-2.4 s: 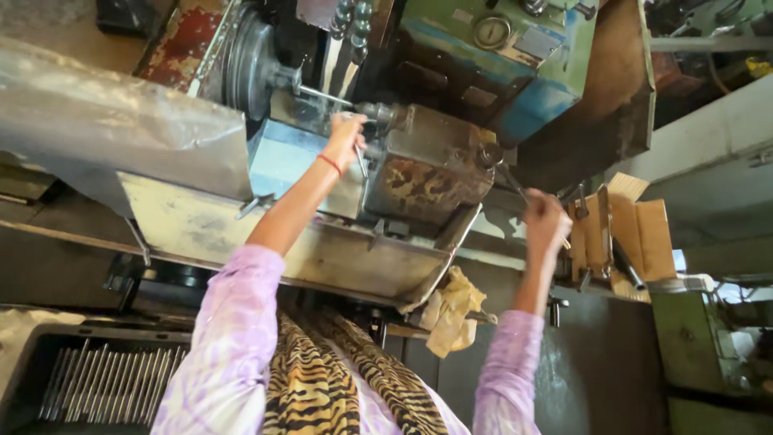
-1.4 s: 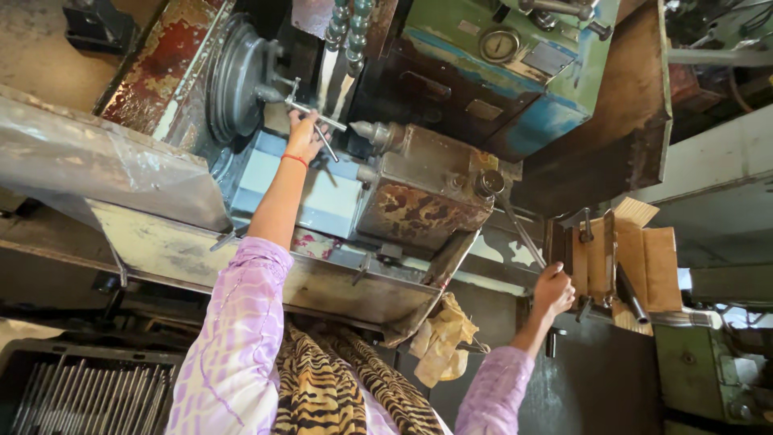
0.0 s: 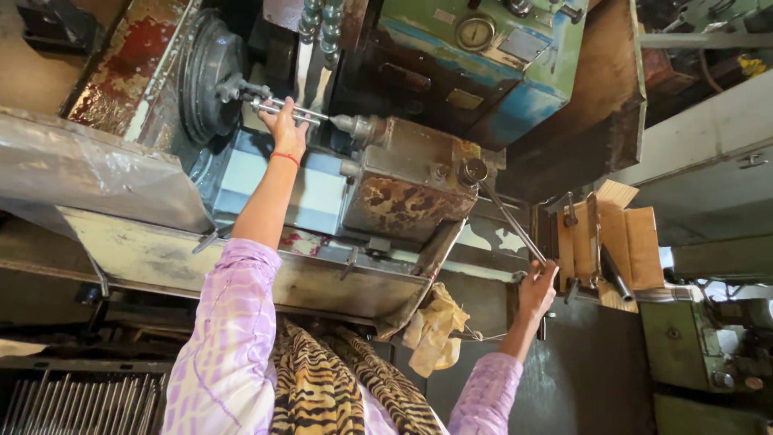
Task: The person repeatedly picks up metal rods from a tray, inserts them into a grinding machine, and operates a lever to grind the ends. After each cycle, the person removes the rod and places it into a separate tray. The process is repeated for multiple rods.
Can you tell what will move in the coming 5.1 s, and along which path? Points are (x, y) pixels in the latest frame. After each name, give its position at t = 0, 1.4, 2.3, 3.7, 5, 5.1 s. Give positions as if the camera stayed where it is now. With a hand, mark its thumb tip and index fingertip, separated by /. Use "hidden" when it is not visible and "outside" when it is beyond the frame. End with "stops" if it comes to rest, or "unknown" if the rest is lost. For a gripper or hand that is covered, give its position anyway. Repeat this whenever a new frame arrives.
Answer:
steel rod: (287, 114) (148, 326) outside outside outside outside
small metal ring clamp: (257, 104) (133, 312) outside outside outside outside
small metal ring clamp: (269, 99) (245, 110) hidden hidden hidden hidden
small metal wrench: hidden hidden (142, 419) hidden outside (117, 434)
left hand: (289, 87)/(266, 85) (156, 291)/(164, 307) (76, 425)/(68, 424) (63, 415)/(66, 426) outside outside
right hand: (537, 258)/(546, 259) (381, 263)/(395, 260) (125, 421)/(144, 421) (358, 237)/(371, 241) outside/(72, 429) outside/(91, 419)

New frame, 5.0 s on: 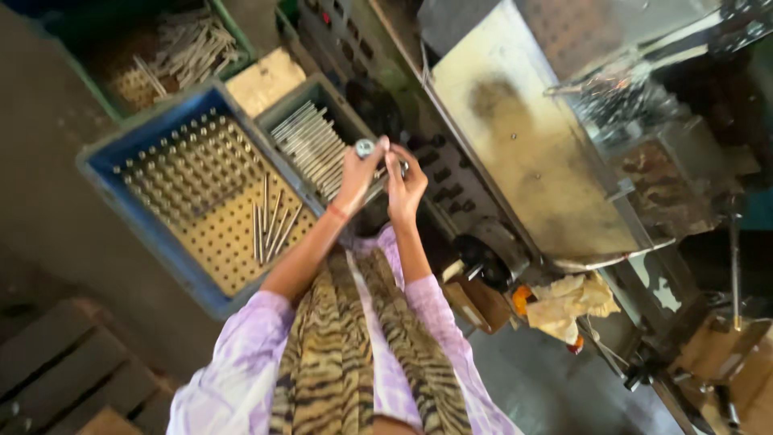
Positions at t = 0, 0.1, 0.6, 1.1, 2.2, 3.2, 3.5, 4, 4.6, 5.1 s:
steel rod: hidden hidden hidden (234, 198) (393, 220) (395, 217) (411, 214) (430, 216) (433, 231) (466, 198)
small metal ring clamp: (364, 149) (375, 145) (438, 178) (429, 205) (408, 217) (430, 193) (431, 201) (449, 207) (459, 213) (481, 188)
small metal wrench: (402, 168) (409, 168) (460, 201) (449, 226) (427, 223) (448, 217) (447, 230) (459, 236) (475, 252) (492, 231)
left hand: (381, 137)/(382, 150) (392, 150)/(389, 162) (306, 179)/(309, 172) (242, 194)/(235, 195) (406, 228)/(417, 211) (440, 204)/(438, 201) (443, 220)/(441, 207) (460, 228)/(460, 216) (469, 231)/(471, 218) (491, 205)/(491, 195)
right hand: (388, 152)/(391, 145) (401, 153)/(402, 147) (459, 196)/(458, 192) (446, 220)/(446, 215) (436, 216)/(422, 220) (451, 218)/(455, 218) (448, 231)/(455, 227) (458, 238)/(462, 232) (471, 270)/(474, 271) (490, 238)/(485, 243)

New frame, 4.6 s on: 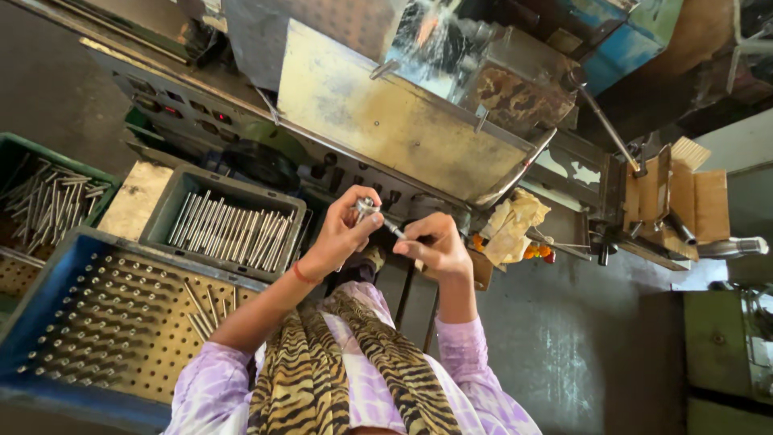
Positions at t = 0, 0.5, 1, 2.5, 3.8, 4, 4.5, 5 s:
long steel lever: (610, 129) (610, 129) (610, 129) (598, 122) (605, 105) (600, 112) (607, 109) (607, 109)
steel rod: hidden hidden hidden (446, 19) (421, 11) (422, 11) outside (351, 113)
steel rod: (351, 237) (363, 192) (428, 96) (452, 16) (435, 8) (435, 9) (441, 8) (441, 8)
small metal ring clamp: (364, 208) (371, 176) (439, 59) outside outside outside hidden hidden
small metal ring clamp: hidden hidden hidden outside outside outside outside (351, 99)
small metal wrench: (396, 232) (406, 206) hidden hidden hidden hidden hidden hidden
left hand: (381, 218)/(377, 206) (387, 185)/(382, 177) (451, 57)/(448, 56) outside outside outside outside (371, 91)/(356, 110)
right hand: (401, 249)/(406, 248) (407, 212)/(407, 219) (558, 121)/(560, 129) (634, 149)/(626, 162) (614, 160)/(622, 159) (611, 167)/(613, 180) (539, 248)/(526, 250) (506, 243)/(493, 247)

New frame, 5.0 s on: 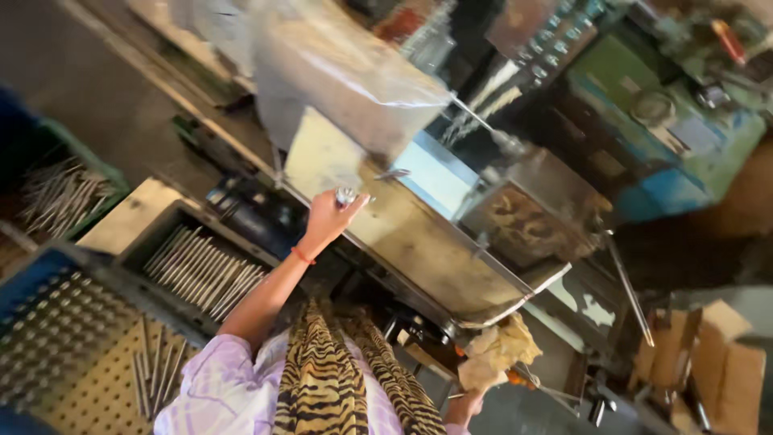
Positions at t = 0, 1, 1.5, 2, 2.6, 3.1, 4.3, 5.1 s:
steel rod: (342, 211) (205, 287) (197, 275) (229, 304) hidden hidden hidden hidden
steel rod: hidden hidden hidden hidden (149, 340) (171, 325) (220, 325) (218, 321)
small metal ring clamp: (345, 197) (202, 272) (187, 254) (289, 240) (310, 284) (269, 287) (238, 280) (242, 285)
small metal wrench: hidden (243, 264) (226, 266) (319, 262) (335, 301) (298, 300) (273, 291) (281, 290)
left hand: (368, 196)/(349, 208) (226, 257)/(204, 272) (204, 237)/(206, 259) (229, 295)/(237, 276) (149, 347)/(148, 346) (170, 323)/(175, 316) (245, 294)/(245, 277) (246, 301)/(248, 286)
right hand: (484, 378)/(469, 377) (242, 248)/(235, 255) (207, 260)/(213, 246) (315, 261)/(318, 253) (327, 298)/(331, 290) (289, 299)/(292, 291) (270, 295)/(274, 283) (285, 293)/(286, 284)

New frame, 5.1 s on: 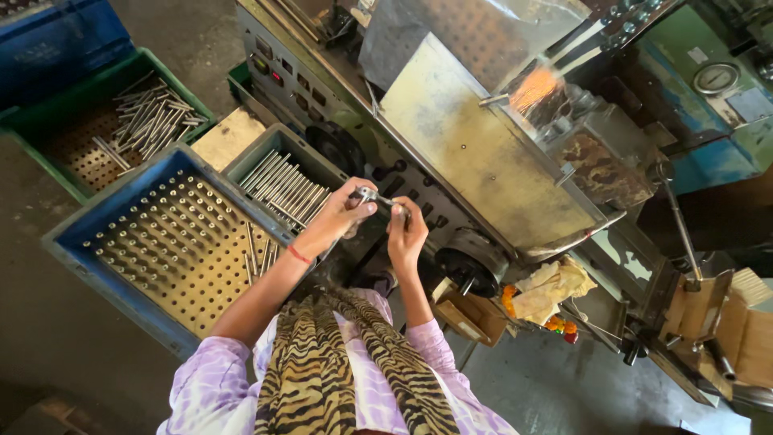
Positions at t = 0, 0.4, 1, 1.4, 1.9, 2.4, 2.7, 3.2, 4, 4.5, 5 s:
long steel lever: (682, 231) (682, 231) (682, 231) (682, 231) (682, 231) (682, 231) (682, 231) (682, 231) (659, 224) stops
steel rod: (345, 221) (352, 238) (350, 235) (374, 223) (371, 227) (390, 231) (395, 219) (477, 160) (523, 97) (520, 97) (525, 92)
small metal ring clamp: (364, 195) (365, 229) (371, 201) (389, 206) (397, 194) (412, 198) (421, 190) (512, 131) (521, 68) (519, 69) (533, 61)
small metal wrench: (393, 204) (385, 232) (398, 220) (418, 228) (421, 222) (439, 225) (448, 221) hidden hidden hidden hidden
left hand: (371, 206)/(372, 194) (382, 237)/(379, 224) (391, 211)/(385, 209) (411, 218)/(401, 212) (413, 204)/(409, 200) (434, 204)/(424, 202) (442, 198)/(431, 197) (527, 133)/(522, 135) (545, 64)/(541, 60) (541, 64)/(539, 60) (541, 62)/(531, 53)
right hand: (397, 207)/(396, 200) (390, 224)/(379, 226) (402, 217)/(406, 216) (422, 229)/(420, 221) (414, 220)/(420, 228) (439, 239)/(440, 241) (448, 225)/(441, 231) (569, 194)/(572, 194) (689, 246)/(673, 267) (689, 253)/(673, 271) (681, 258)/(668, 272)

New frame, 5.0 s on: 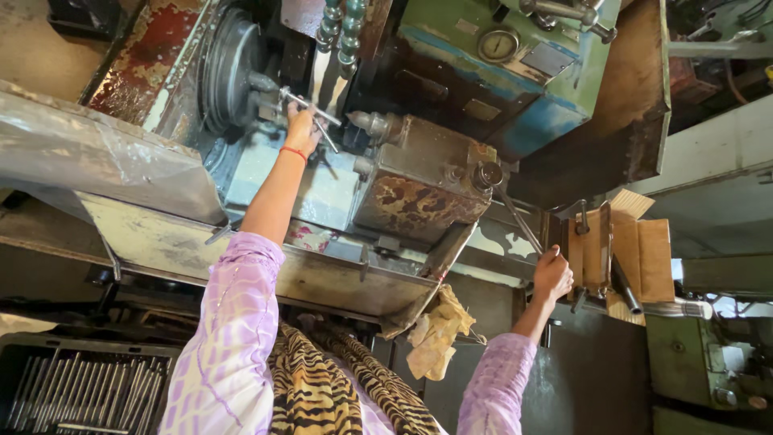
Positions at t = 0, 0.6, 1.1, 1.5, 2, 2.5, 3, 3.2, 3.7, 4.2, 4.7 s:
long steel lever: (519, 222) (523, 218) (524, 217) (522, 219) (525, 226) (526, 225) (530, 237) stops
steel rod: (314, 109) (332, 110) (307, 111) (304, 108) (304, 109) (305, 110) (307, 154) (258, 212) (104, 338) (79, 394) (92, 423)
steel rod: (322, 130) (343, 104) (319, 106) (318, 102) (319, 103) (318, 103) (317, 102) (317, 102) (317, 102) hidden hidden
small metal ring clamp: (285, 94) (304, 81) (279, 94) (274, 94) (273, 95) (272, 97) (294, 115) (260, 193) (105, 317) (106, 356) (74, 402)
small metal ring clamp: (308, 96) (318, 78) (291, 91) (287, 90) (286, 91) (285, 92) (280, 93) (280, 93) hidden hidden hidden
crumpled yellow rag: (437, 334) (437, 334) (437, 334) (437, 334) (437, 334) (437, 334) (437, 334) (437, 334) (440, 331) (424, 336) (388, 405)
left hand: (318, 94)/(303, 85) (341, 87)/(321, 73) (315, 89)/(291, 80) (310, 84)/(286, 77) (310, 84)/(284, 75) (307, 83)/(282, 77) (321, 124)/(314, 131) (287, 198)/(275, 208) (131, 312)/(123, 326) (130, 354)/(101, 353) (98, 368)/(107, 394)
right hand: (556, 242)/(552, 254) (566, 235)/(560, 249) (568, 235)/(561, 248) (556, 244)/(552, 258) (550, 257)/(554, 270) (541, 266)/(557, 258) (444, 344)/(436, 349) (438, 342)/(433, 346) (455, 309)/(465, 309) (450, 285)/(450, 283) (131, 386)/(134, 392)

